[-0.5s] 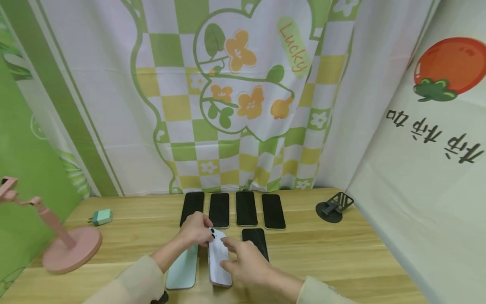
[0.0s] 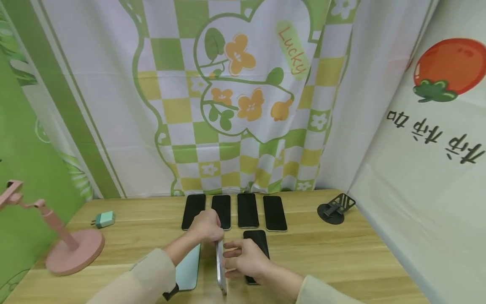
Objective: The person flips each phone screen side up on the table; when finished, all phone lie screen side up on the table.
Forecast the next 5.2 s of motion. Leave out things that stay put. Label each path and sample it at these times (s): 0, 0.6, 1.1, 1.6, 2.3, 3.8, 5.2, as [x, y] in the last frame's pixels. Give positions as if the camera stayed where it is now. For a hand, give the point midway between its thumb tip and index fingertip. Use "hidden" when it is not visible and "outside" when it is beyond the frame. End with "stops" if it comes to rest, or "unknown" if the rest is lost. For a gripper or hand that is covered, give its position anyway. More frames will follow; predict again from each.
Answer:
light blue smartphone: [188, 263] [188, 263] [188, 263] [188, 263] [188, 263] [184, 259] [178, 256]
left hand: [219, 234] [235, 227] [234, 252] [227, 259] [222, 251] [187, 233] [181, 229]
right hand: [226, 253] [235, 252] [241, 254] [235, 252] [228, 249] [187, 272] [191, 250]

